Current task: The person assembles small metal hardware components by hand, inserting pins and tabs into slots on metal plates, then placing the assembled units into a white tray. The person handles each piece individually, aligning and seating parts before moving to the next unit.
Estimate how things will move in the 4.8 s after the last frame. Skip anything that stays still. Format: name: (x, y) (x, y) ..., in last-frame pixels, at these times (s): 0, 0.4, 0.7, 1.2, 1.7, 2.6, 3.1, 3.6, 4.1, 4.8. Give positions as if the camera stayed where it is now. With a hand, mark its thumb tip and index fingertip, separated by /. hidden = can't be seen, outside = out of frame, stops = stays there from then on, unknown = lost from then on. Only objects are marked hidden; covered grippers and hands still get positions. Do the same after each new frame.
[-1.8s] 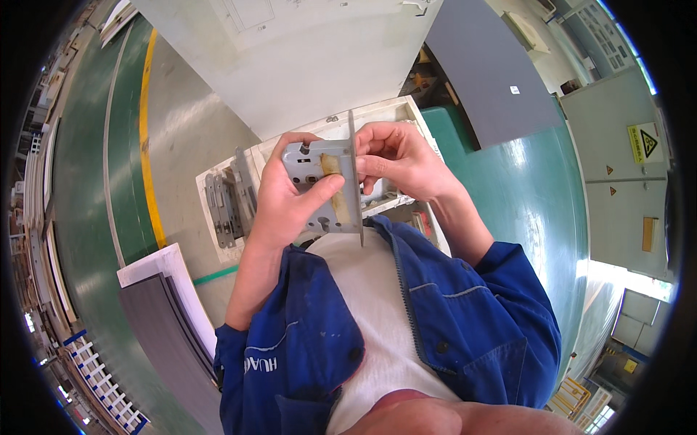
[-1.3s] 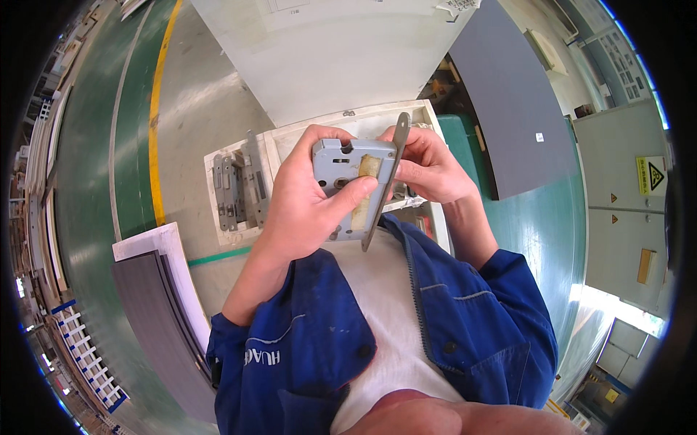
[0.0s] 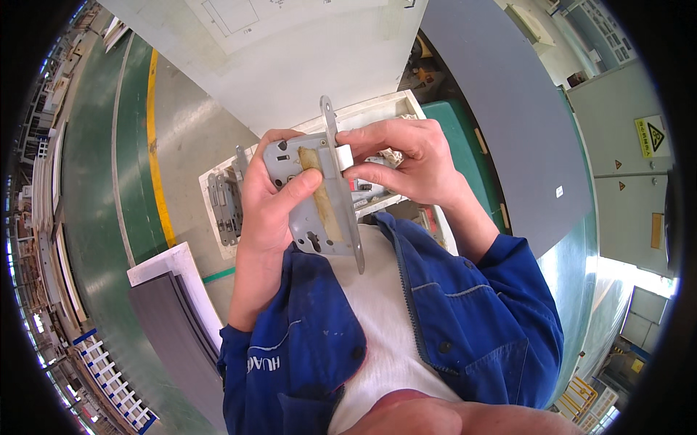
gray mortise lock with yellowish tape: (313, 194) (316, 194) (333, 190) (337, 192) (322, 196) (334, 195) (322, 195) (336, 194) (319, 199) (327, 197)
left hand: (314, 174)/(303, 138) (327, 174)/(304, 138) (349, 177)/(321, 140) (352, 184)/(328, 146) (343, 185)/(315, 147) (348, 186)/(323, 148) (337, 179)/(315, 144) (352, 182)/(327, 143) (333, 187)/(312, 146) (344, 187)/(319, 148)
right hand: (349, 176)/(338, 131) (360, 172)/(356, 137) (386, 149)/(365, 123) (381, 160)/(371, 149) (376, 166)/(361, 152) (390, 157)/(365, 148) (369, 166)/(361, 153) (371, 164)/(373, 154) (376, 167)/(356, 154) (376, 169)/(362, 152)

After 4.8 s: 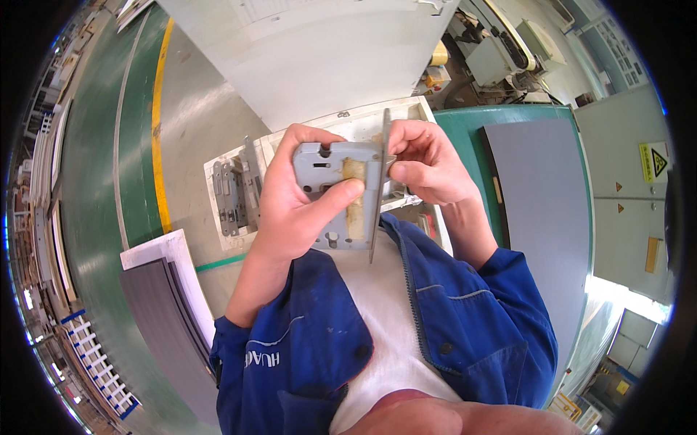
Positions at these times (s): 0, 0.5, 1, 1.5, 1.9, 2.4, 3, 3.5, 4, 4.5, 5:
gray mortise lock with yellowish tape: (341, 195) (349, 195) (338, 197) (337, 194) (342, 194) (343, 194) (348, 198) (359, 202) (350, 194) (348, 202) (346, 204)
left hand: (359, 186)/(337, 145) (368, 187)/(346, 144) (357, 186)/(334, 146) (353, 185)/(331, 143) (362, 183)/(338, 143) (362, 185)/(341, 143) (364, 190)/(344, 146) (370, 193)/(357, 147) (367, 184)/(346, 144) (333, 170)/(331, 140) (319, 171)/(327, 146)
right hand: (391, 171)/(379, 153) (393, 167)/(389, 157) (391, 172)/(375, 154) (380, 172)/(371, 158) (391, 168)/(382, 159) (393, 169)/(386, 159) (408, 175)/(389, 161) (415, 190)/(399, 169) (389, 174)/(390, 163) (386, 171)/(388, 166) (380, 176)/(378, 170)

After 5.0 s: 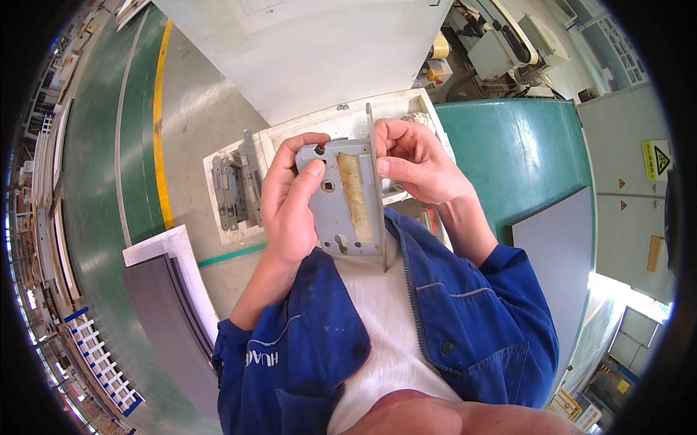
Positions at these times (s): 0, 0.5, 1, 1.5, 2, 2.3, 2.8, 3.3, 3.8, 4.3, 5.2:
gray mortise lock with yellowish tape: (344, 197) (346, 198) (354, 205) (355, 211) (353, 203) (348, 199) (338, 190) (340, 192) (347, 192) stops
left hand: (316, 163)/(324, 138) (305, 169)/(329, 137) (315, 181)/(342, 146) (315, 201)/(347, 161) (316, 185)/(345, 145) (328, 182)/(336, 141) (300, 164)/(309, 129) (297, 161)/(308, 130) (306, 163)/(316, 136) (312, 169)/(323, 140) (306, 163)/(321, 142)
right hand: (378, 168)/(376, 161) (383, 171)/(381, 163) (390, 179)/(397, 169) (399, 203)/(401, 179) (396, 190)/(394, 171) (384, 182)/(392, 168) (370, 168)/(364, 154) (364, 169)/(353, 155) (378, 171)/(374, 168) (382, 174)/(382, 168) (377, 180)/(377, 171)

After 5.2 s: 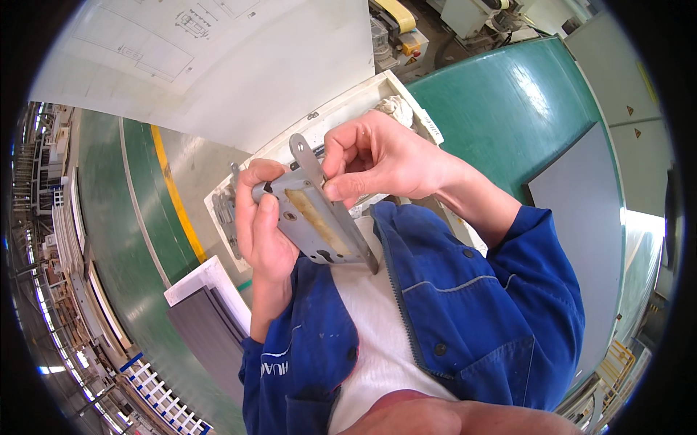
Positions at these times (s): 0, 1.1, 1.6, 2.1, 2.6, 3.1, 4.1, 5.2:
gray mortise lock with yellowish tape: (310, 215) (313, 218) (315, 222) (302, 207) (292, 208) (195, 239) (212, 221) (232, 217)
left hand: (265, 195)/(277, 169) (262, 201)/(275, 168) (254, 205)/(262, 158) (263, 183)/(263, 159) (264, 187)/(269, 173) (162, 241)/(159, 232) (216, 239)/(213, 248) (273, 239)/(249, 233)
right hand: (330, 195)/(330, 184) (331, 197)/(327, 187) (333, 206)/(340, 197) (320, 169)/(303, 165) (309, 175)/(296, 166) (357, 157)/(350, 157) (360, 167)/(354, 167) (309, 186)/(307, 187)

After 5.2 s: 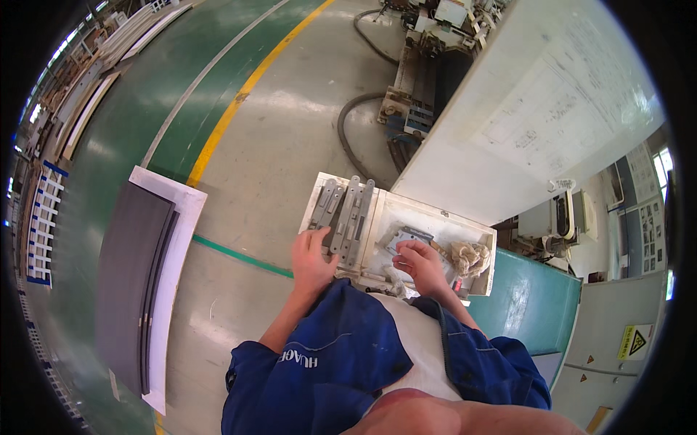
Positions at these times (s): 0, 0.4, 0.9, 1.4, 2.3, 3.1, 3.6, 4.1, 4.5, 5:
silver mortise lock with red label: (345, 215) (345, 215) (350, 207) (342, 215) (447, 257) (480, 264) (493, 273) (497, 279) stops
left hand: (334, 254)/(327, 233) (342, 248)/(338, 237) (360, 228)/(344, 233) (346, 220)/(337, 222) (420, 254)/(410, 260) (550, 326)/(527, 378) (548, 340)/(520, 388) (481, 276)/(475, 278) (471, 271)/(465, 273) (471, 276)/(466, 278)
right hand: (402, 249)/(397, 247) (390, 259)/(385, 256) (405, 266)/(401, 262) (406, 258)/(399, 255) (457, 247)/(448, 232) (499, 253)/(478, 236) (516, 252)/(479, 229) (525, 263)/(475, 235) (526, 257)/(482, 229) (529, 262)/(486, 231)

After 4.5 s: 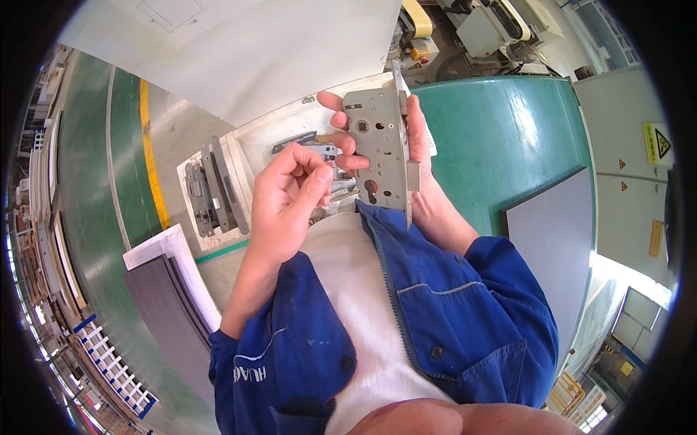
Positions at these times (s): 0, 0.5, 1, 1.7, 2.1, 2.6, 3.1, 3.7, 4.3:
silver mortise lock with red label: (379, 149) (386, 150) (392, 160) (395, 160) (356, 157) (323, 159) (319, 166) (315, 172) (294, 172)
left hand: (327, 171)/(325, 176) (338, 173)/(334, 180) (339, 173)/(334, 182) (359, 186)/(352, 186) (359, 159)/(355, 139) (324, 160)/(315, 130) (321, 158)/(318, 126) (307, 160)/(310, 130) (284, 151)/(299, 131)
right hand: (421, 91)/(325, 99) (432, 95)/(335, 96) (444, 104)/(327, 116) (456, 102)/(321, 111) (414, 100)/(319, 95) (365, 141)/(376, 111) (355, 136)/(366, 148) (370, 136)/(374, 151) (349, 150)/(372, 119)

